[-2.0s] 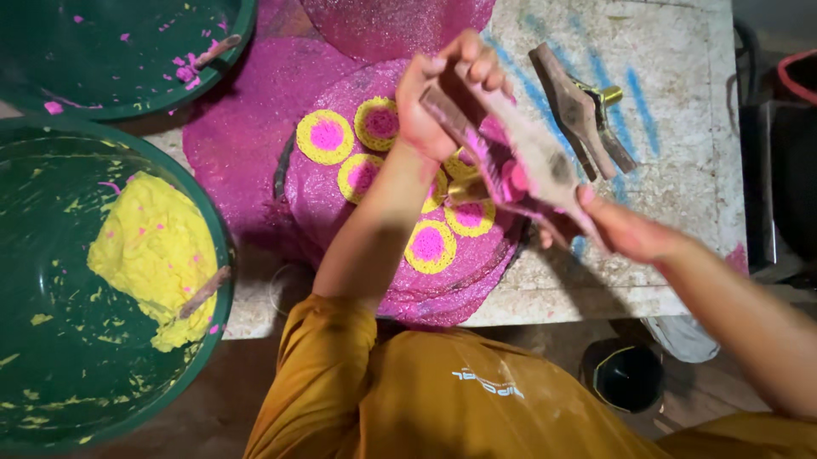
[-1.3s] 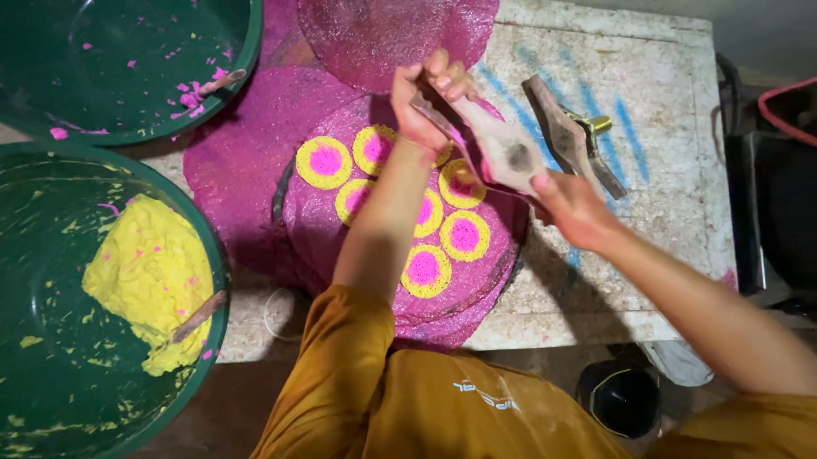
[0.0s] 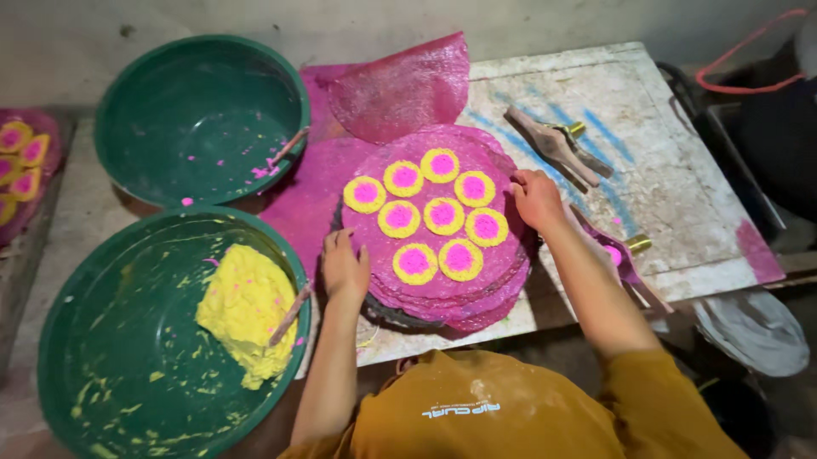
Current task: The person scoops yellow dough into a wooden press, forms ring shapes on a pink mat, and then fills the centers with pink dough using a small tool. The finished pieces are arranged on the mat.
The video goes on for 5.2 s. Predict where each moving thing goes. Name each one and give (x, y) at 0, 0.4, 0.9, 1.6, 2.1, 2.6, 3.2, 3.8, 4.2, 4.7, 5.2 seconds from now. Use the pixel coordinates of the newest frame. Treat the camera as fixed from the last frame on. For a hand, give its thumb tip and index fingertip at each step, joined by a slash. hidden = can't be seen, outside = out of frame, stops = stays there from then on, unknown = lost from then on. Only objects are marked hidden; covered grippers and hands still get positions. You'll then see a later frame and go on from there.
wooden press with yellow dough: (557, 147) (557, 147) (557, 147) (557, 147) (570, 109) (571, 110) (548, 129) (579, 109) (433, 174) (384, 210) (384, 210)
pink mat with filled dough rings: (431, 217) (417, 198) (527, 159) (590, 111) (617, 92) stops
white plastic ring: (363, 331) (363, 331) (363, 331) (363, 331) (363, 331) (363, 331) (363, 331) (403, 239) (402, 249) (387, 286) (385, 304)
left hand: (362, 246)/(350, 229) (352, 212)/(347, 203) (509, 92)/(507, 72) (636, 12)/outside (608, 89)/(590, 72) (597, 101)/(586, 79) (386, 321)/(372, 304) (412, 264)/(417, 242) (378, 270)/(382, 253) (370, 296)/(387, 281) (348, 321)/(376, 337)
right hand: (509, 183)/(513, 174) (489, 152)/(493, 148) (656, 78)/(658, 78) (731, 54)/(737, 46) (653, 118)/(643, 108) (610, 122)/(619, 111) (577, 143)/(585, 143) (609, 187)/(586, 174) (459, 219)/(473, 198) (378, 266)/(344, 259) (361, 284)/(327, 273)

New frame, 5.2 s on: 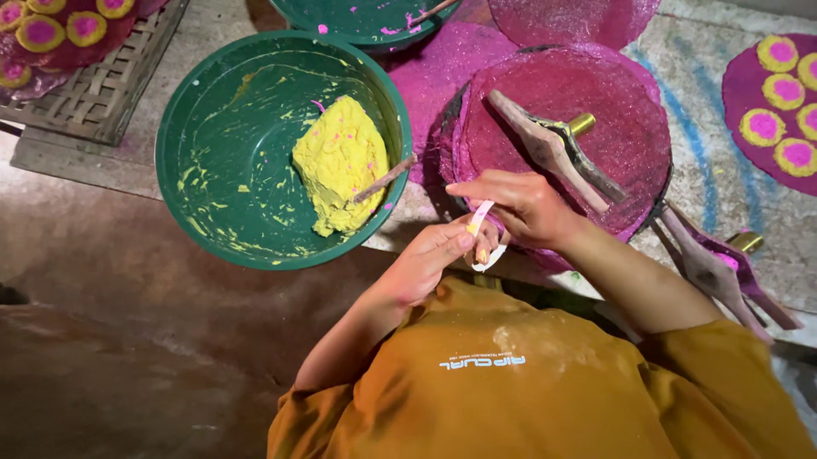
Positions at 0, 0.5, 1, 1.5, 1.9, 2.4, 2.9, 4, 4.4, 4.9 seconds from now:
white plastic ring: (485, 236) (517, 185) (509, 167) stops
green basin holding yellow dough: (283, 150) (283, 150) (283, 150) (283, 150) (283, 150) (262, 171) (252, 176) stops
yellow dough lump: (340, 163) (340, 163) (340, 163) (340, 163) (340, 163) (309, 208) (310, 200) (303, 193) (305, 206) (317, 206)
wooden stick for yellow dough: (384, 180) (384, 180) (384, 180) (389, 191) (340, 211) (297, 195) (210, 163) stops
left hand: (468, 237)/(482, 260) (442, 240)/(449, 219) (431, 219)/(466, 195) (349, 296)/(331, 286) (290, 291)/(232, 296) (219, 293)/(170, 269) (209, 292)/(157, 284) (208, 289)/(158, 278) stops
right hand: (480, 209)/(460, 186) (523, 160)/(522, 145) (465, 216)/(444, 182) (430, 188)/(415, 170) (357, 204)/(359, 201) (308, 183)/(315, 179) (300, 247)/(276, 269) (243, 267)/(201, 255) (212, 241)/(178, 206) (248, 217)/(251, 170)

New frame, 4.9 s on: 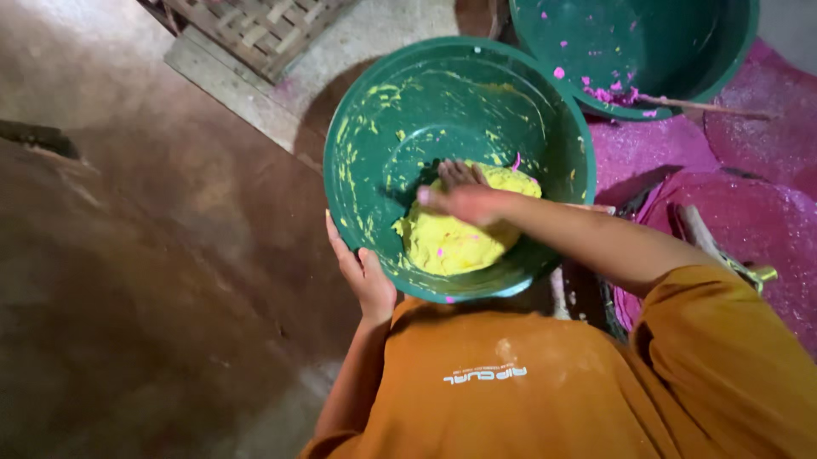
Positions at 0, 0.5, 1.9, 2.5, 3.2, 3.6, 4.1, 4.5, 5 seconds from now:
green basin holding yellow dough: (460, 170) (469, 170) (469, 178) (487, 186) stops
yellow dough lump: (465, 219) (478, 216) (478, 216) (478, 216) (478, 216) (478, 216) (488, 228) (477, 231) (474, 237)
wooden stick for yellow dough: (590, 209) (590, 209) (590, 209) (625, 206) (508, 260) (474, 247) (429, 208) (386, 180) (450, 189)
left hand: (368, 252)/(331, 213) (373, 251)/(337, 212) (369, 244)/(344, 199) (527, 274)/(553, 258) (501, 255)/(510, 265) (439, 317)/(447, 324) (427, 279)/(438, 281) (396, 251)/(409, 248) (471, 270)/(485, 225)
right hand: (422, 202)/(441, 157) (418, 140)/(416, 127) (503, 210)/(501, 205) (648, 232)/(631, 219) (515, 234)/(491, 226) (539, 162)/(529, 146) (493, 244)/(464, 198) (487, 234)/(469, 186) (541, 241)/(530, 216)

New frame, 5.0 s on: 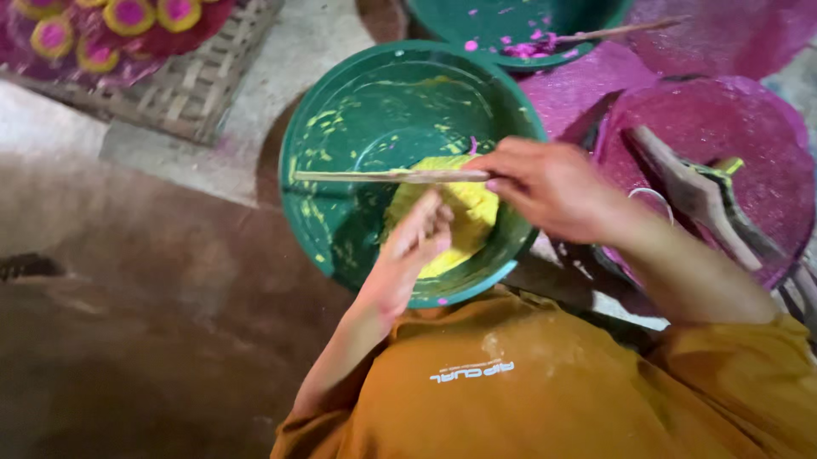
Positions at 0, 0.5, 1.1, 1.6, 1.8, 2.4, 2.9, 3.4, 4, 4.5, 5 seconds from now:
wooden press with yellow dough: (700, 198) (700, 198) (758, 198) (613, 411) (578, 402) (354, 241) (352, 239) (347, 241) (391, 216) (394, 208) (397, 206)
wooden stick for yellow dough: (393, 176) (533, 218) (533, 218) (533, 218) (533, 218) (533, 218) (444, 187) (451, 214) (503, 195) (470, 219) (469, 224)
left hand: (444, 240)/(442, 195) (501, 280)/(519, 268) (702, 288)/(728, 226) (607, 372)/(625, 356) (522, 377)/(531, 347) (395, 273)/(391, 254) (385, 236)/(361, 225) (374, 230)/(340, 220) (422, 230)/(399, 201) (426, 239)/(403, 201) (424, 237)/(400, 191)
right hand: (487, 188)/(468, 170) (607, 223)/(599, 163) outside/(812, 252) (784, 415)/(749, 370) (739, 398)/(725, 366) (520, 163)/(481, 126) (493, 176)/(476, 172) (473, 222)/(452, 221) (548, 182)/(518, 184) (543, 219)/(519, 206) (539, 221)/(517, 209)

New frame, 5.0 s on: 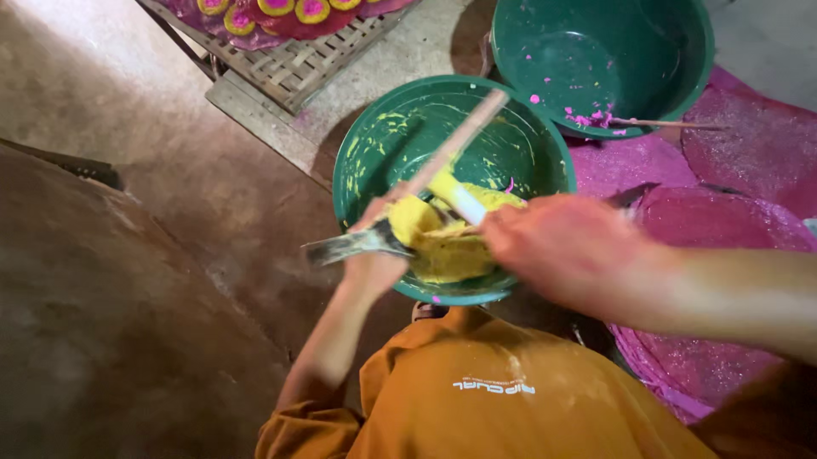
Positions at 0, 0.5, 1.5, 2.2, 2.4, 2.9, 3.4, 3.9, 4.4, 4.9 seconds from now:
wooden press with yellow dough: (408, 210) (406, 210) (374, 172) (361, 140) (369, 144) (376, 164) (339, 150) (583, 256) (703, 329) (768, 326)
wooden stick for yellow dough: (457, 232) (455, 233) (422, 201) (442, 208) (460, 218) (514, 180) (460, 209) (457, 212) stops
left hand: (421, 242)/(412, 193) (412, 229)/(408, 192) (398, 183)/(367, 149) (400, 176)/(370, 132) (375, 172)/(376, 149) (384, 211)/(389, 178) (353, 198)/(355, 173) (523, 308)/(552, 273) (700, 363)/(714, 343) (768, 228)/(781, 210)
right hand: (516, 244)/(501, 228) (498, 244)/(478, 222) (456, 235)/(434, 192) (472, 229)/(454, 200) (500, 218)/(485, 191) (545, 197)/(520, 170) (492, 222)/(471, 200) (725, 205)/(716, 111) (765, 397)/(773, 335) outside/(760, 405)

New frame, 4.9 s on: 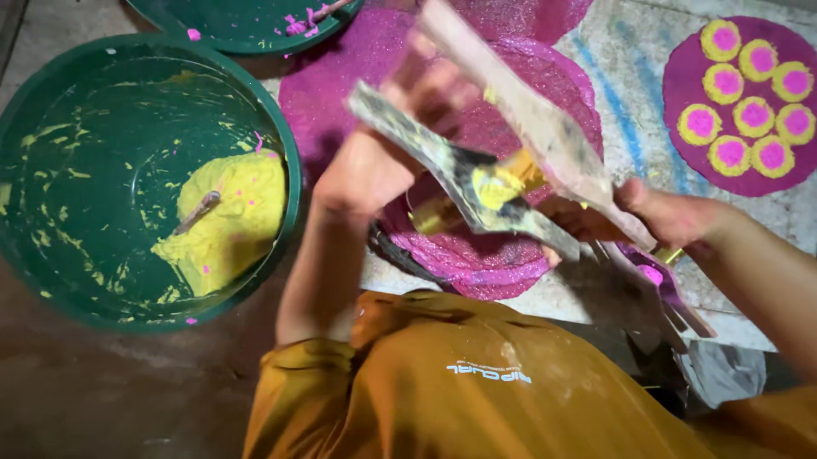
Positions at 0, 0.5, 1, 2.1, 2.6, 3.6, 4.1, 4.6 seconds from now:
wooden press with yellow dough: (511, 166) (495, 161) (475, 161) (478, 141) (521, 121) (669, 167) (660, 168) (531, 171)
white plastic ring: (438, 190) (438, 190) (438, 190) (438, 190) (438, 190) (438, 190) (466, 175) (468, 185)
round stack of pink mats: (492, 172) (492, 172) (492, 172) (492, 172) (492, 172) (497, 148) stops
left hand: (392, 94)/(435, 40) (369, 108)/(384, 82) (364, 112)/(369, 100) (365, 73)/(424, 66) (427, 178)/(398, 130) (380, 171)/(365, 134) (457, 208)/(458, 202) (440, 128)/(451, 94)
right hand: (628, 187)/(567, 216) (563, 159)/(549, 202) (527, 162)/(524, 212) (535, 150)/(525, 179) (572, 155)/(537, 160) (690, 238)/(618, 203) (687, 235)/(614, 201) (602, 208)/(548, 226)

